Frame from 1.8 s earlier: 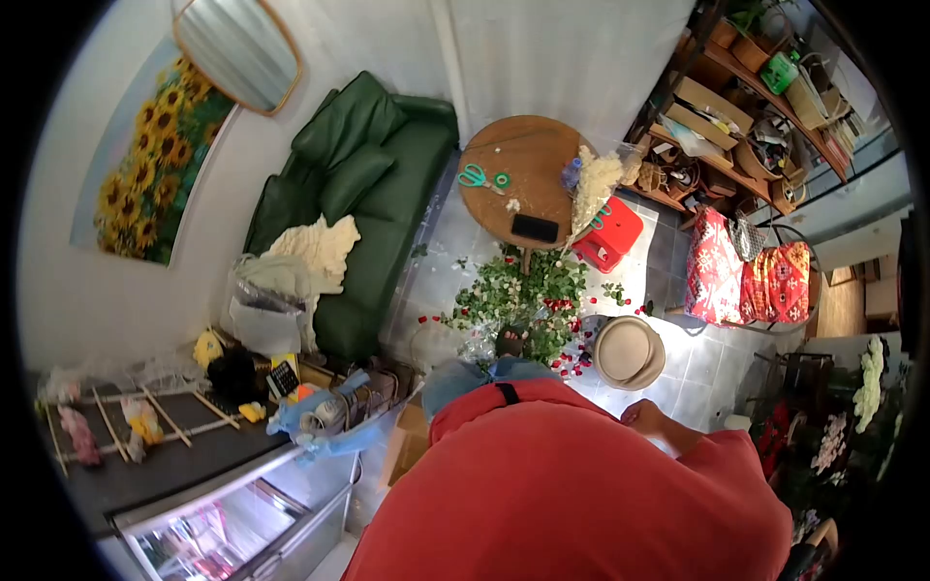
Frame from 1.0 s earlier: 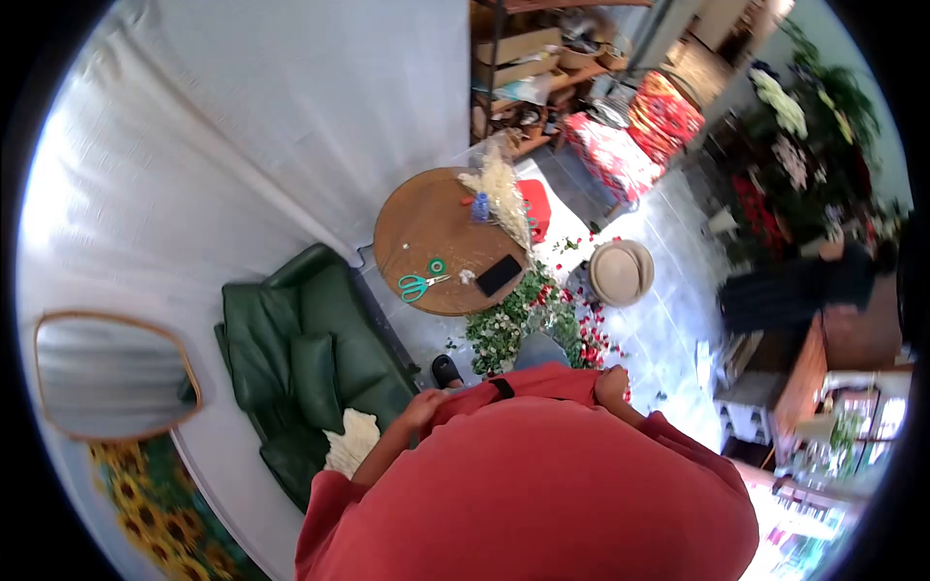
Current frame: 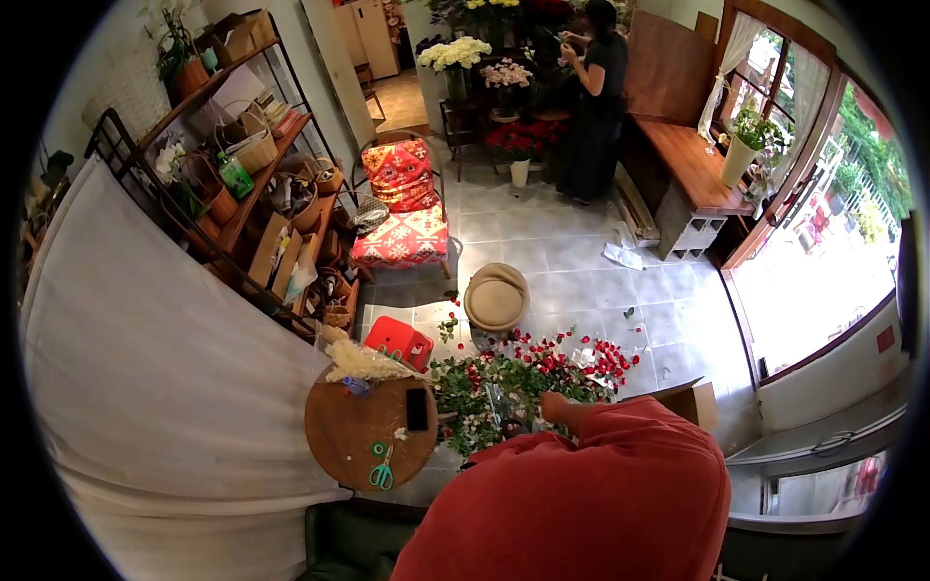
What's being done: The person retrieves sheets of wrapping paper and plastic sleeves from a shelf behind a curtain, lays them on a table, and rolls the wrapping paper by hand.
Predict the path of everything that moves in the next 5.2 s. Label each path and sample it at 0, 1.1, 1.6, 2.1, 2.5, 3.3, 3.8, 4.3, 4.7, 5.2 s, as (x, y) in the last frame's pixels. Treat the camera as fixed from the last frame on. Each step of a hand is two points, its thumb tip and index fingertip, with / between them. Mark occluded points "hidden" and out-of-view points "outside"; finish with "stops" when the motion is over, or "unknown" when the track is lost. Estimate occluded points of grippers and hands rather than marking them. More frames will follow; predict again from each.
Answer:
white curtain panel: (167, 334) (167, 334) (167, 334) (167, 334) (167, 334) (156, 268) (216, 346) (211, 360) stops
left hand: (445, 504)/(445, 508) (450, 472)/(451, 480) (365, 486)/(361, 487) (153, 475)/(145, 484) (129, 466)/(124, 488) (141, 339)/(141, 334) (220, 408)/(207, 399) (363, 526)/(371, 535) (341, 556)/(343, 564) (336, 525)/(334, 528)
right hand: (540, 415)/(543, 413) (538, 403)/(544, 403) (557, 403)/(558, 402) (444, 445)/(449, 441) (404, 447)/(410, 444) (419, 445)/(425, 445) (485, 499)/(492, 502) (455, 487)/(463, 494) (443, 498)/(452, 496) (427, 518)/(439, 526)

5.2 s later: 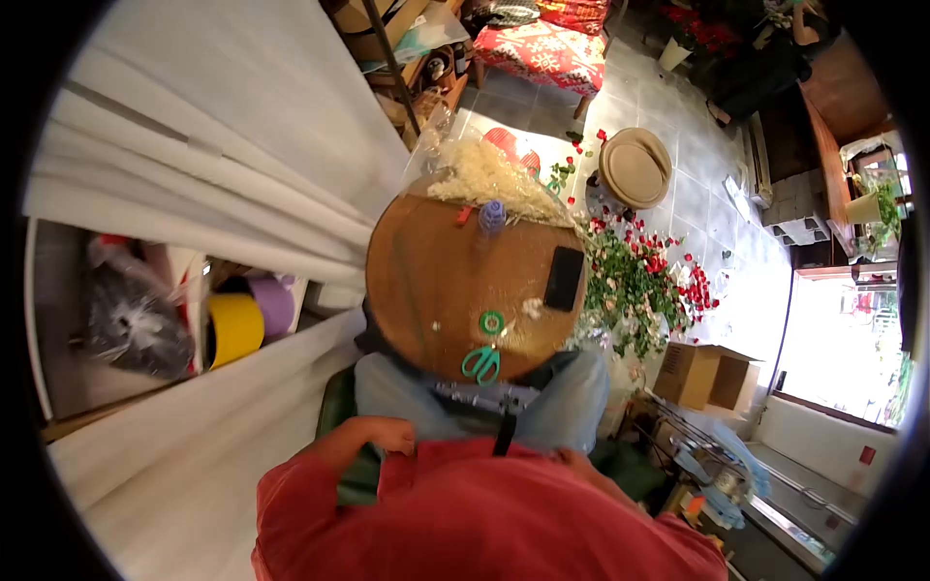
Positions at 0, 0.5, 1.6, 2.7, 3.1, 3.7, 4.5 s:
green tape roll: (493, 322) (493, 322) (486, 321) (446, 377) (538, 378) (416, 346) hidden
left hand: (413, 449)/(408, 452) (408, 379)/(405, 374) (430, 384)/(429, 382) (458, 392)/(437, 366) (476, 395)/(477, 370) (415, 346)/(418, 328) (432, 298)/(405, 271)
right hand: (553, 449)/(558, 458) (496, 455)/(506, 467) (482, 337)/(492, 320) (483, 390)/(479, 370) (534, 385)/(543, 368) (457, 389)/(462, 368) (470, 389)/(475, 370)

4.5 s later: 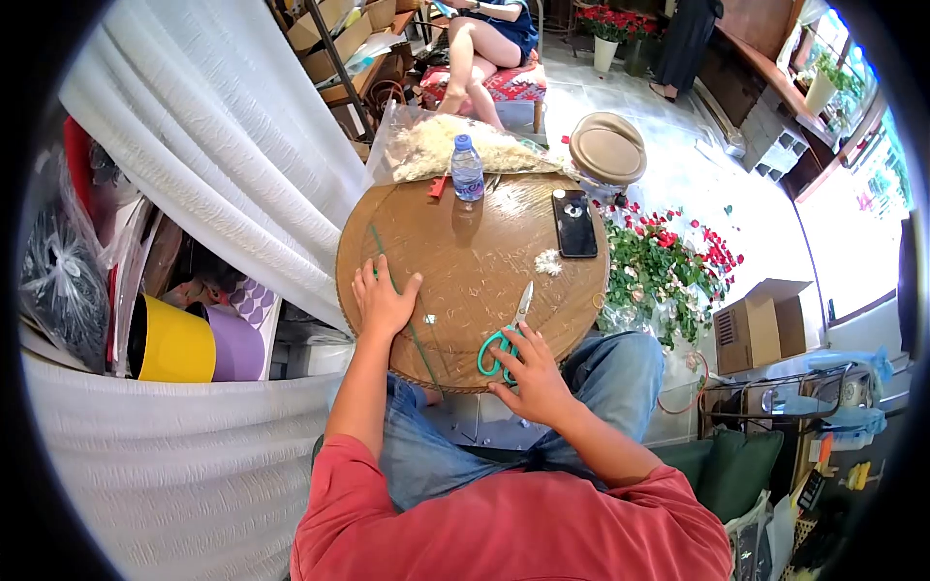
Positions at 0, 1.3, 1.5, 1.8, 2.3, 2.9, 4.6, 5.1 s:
black smartphone: (574, 224) (540, 217) (429, 238) (335, 280) (294, 365) (340, 260) (355, 251) (355, 251)
left hand: (417, 281)/(378, 258) (329, 329)/(327, 321) (342, 320)/(337, 313) (325, 301)/(332, 291) (288, 374)/(291, 364) (335, 266)/(327, 255) unknown
right hand: (496, 387)/(495, 351) (523, 250)/(552, 230) (427, 266)/(450, 246) (325, 309)/(356, 281) (469, 294)/(439, 277) (577, 329)/(566, 301) unknown

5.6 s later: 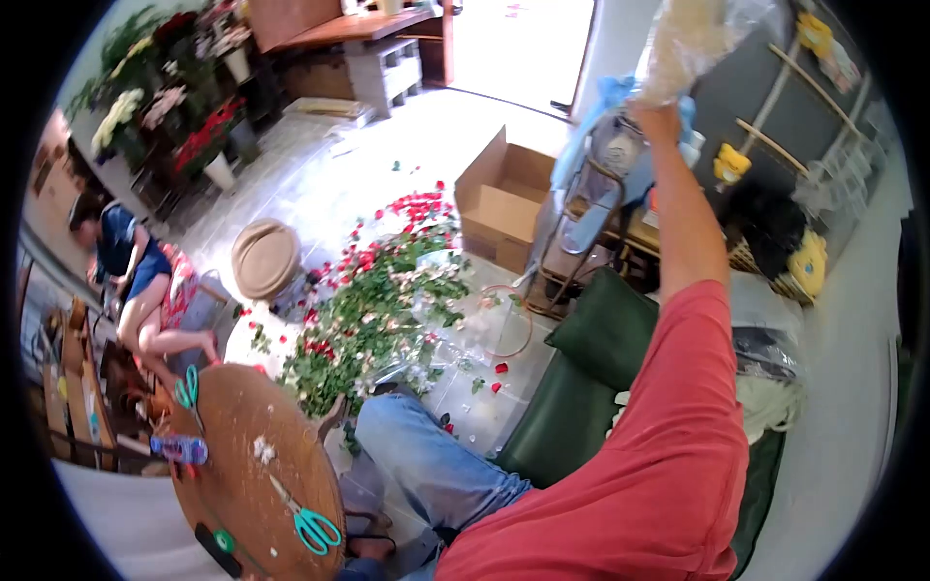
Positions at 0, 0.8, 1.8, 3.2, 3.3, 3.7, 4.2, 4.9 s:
cream dried flowers in plastic sleeve: (690, 41) (598, 54) (126, 444) stops
small plastic water bottle: (182, 449) (182, 449) (178, 445) (225, 506) (208, 480) (160, 453) (113, 425) (146, 393)
bunch of green floral wires: (247, 552) (247, 552) (247, 552) (247, 552) (243, 543) (253, 531) (264, 540) (278, 542)
left hand: outside/(251, 576) (305, 570)/(288, 563) (189, 439)/(171, 443) (260, 579)/(241, 572) outside outside outside outside
right hand: (634, 100)/(655, 99) (629, 103)/(650, 96) (361, 458)/(349, 417) (232, 507)/(239, 505) (209, 481)/(217, 480) (149, 453)/(157, 451) (102, 423)/(109, 425) (135, 397)/(146, 393)

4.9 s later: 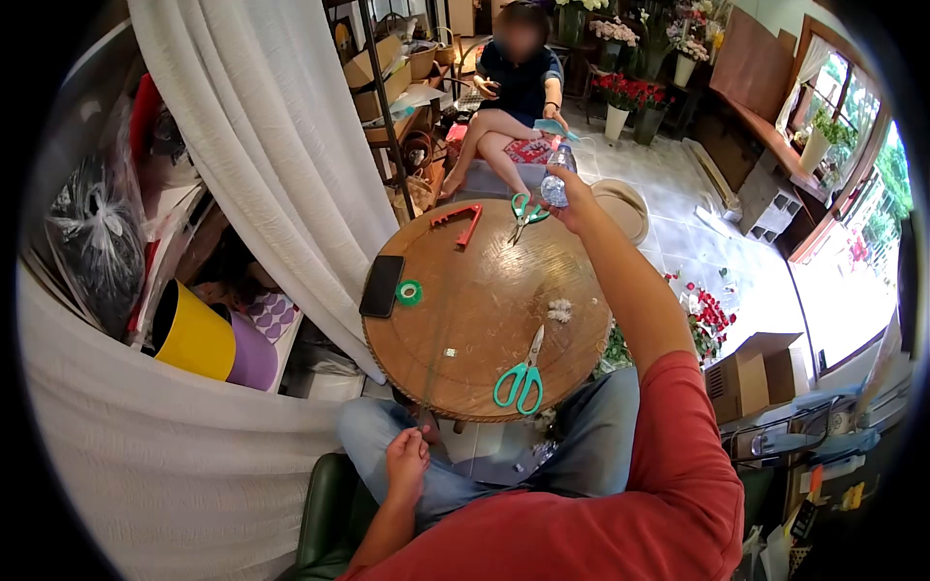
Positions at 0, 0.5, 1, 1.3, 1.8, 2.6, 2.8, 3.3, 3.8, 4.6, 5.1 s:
small plastic water bottle: (557, 177) (561, 179) (531, 129) (531, 129) hidden hidden hidden hidden hidden hidden hidden
large teal-handled scissors: (522, 379) (522, 379) (522, 379) (522, 379) (522, 379) (522, 379) (522, 379) (522, 379) (529, 393) (695, 366) (704, 372)
bunch of green floral wires: (436, 349) (435, 345) (430, 321) (426, 321) (435, 312) (449, 333) (454, 313) (417, 298) (412, 363) (500, 366) (554, 365)
clump of white scraps: (559, 309) (559, 309) (559, 309) (559, 309) (559, 309) (559, 309) (559, 309) (559, 309) (559, 309) (559, 309) (584, 316)
left hand: (416, 431)/(428, 431) (419, 428)/(426, 425) (408, 389)/(391, 382) (405, 396)/(398, 396) (412, 377)/(402, 372) (430, 435)/(433, 433) (444, 411)/(443, 406) (462, 356)/(464, 361) (417, 435)/(425, 436) (466, 437)/(475, 440) (512, 425)/(513, 431)
right hand: (550, 167)/(548, 176) (553, 174)/(553, 180) (490, 258)/(494, 250) (459, 313)/(463, 307) (445, 336)/(446, 341) (429, 355)/(430, 371) (431, 325)/(436, 345) (453, 363)/(465, 328) (529, 423)/(515, 386) (732, 383)/(715, 347) (732, 384)/(724, 354)

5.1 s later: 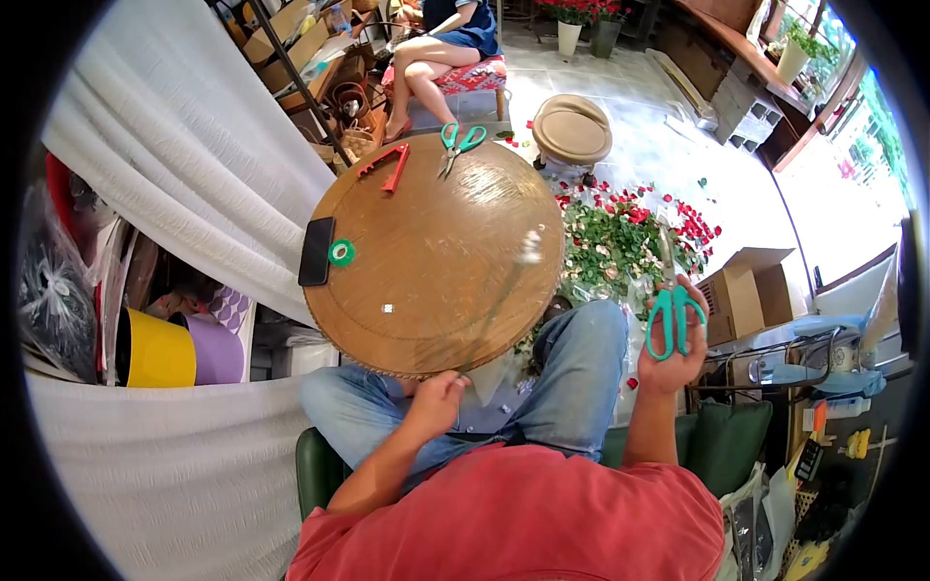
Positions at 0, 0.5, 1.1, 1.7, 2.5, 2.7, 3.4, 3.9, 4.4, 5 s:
large teal-handled scissors: (673, 308) (419, 382) (341, 402) (347, 409) (353, 407) (352, 421) (358, 429) (365, 431) (367, 432) (376, 424)
bunch of green floral wires: (497, 308) (406, 289) (291, 325) (288, 309) (306, 318) (296, 314) (310, 335) (319, 335) (322, 340) (338, 335)
small white square scrap: (388, 308) (388, 308) (388, 308) (388, 308) (388, 308) (388, 308) (387, 308) (386, 308) (400, 301) (418, 293)
left hand: (460, 379)/(465, 385) (401, 364)/(418, 364) (315, 391)/(336, 385) (327, 403)/(345, 390) (335, 398)/(353, 383) (341, 418)/(354, 397) (350, 428)/(360, 408) (354, 425)/(367, 410) (355, 425)/(367, 409) (366, 417)/(375, 403)
right hand: (708, 325)/(696, 286) (408, 433)/(402, 354) (471, 304)/(478, 257) (354, 394)/(337, 352) (476, 298)/(481, 259) (388, 320)/(380, 298) (381, 313)/(380, 309) (390, 311)/(386, 302) (382, 310)/(383, 307) (420, 292)/(423, 285)

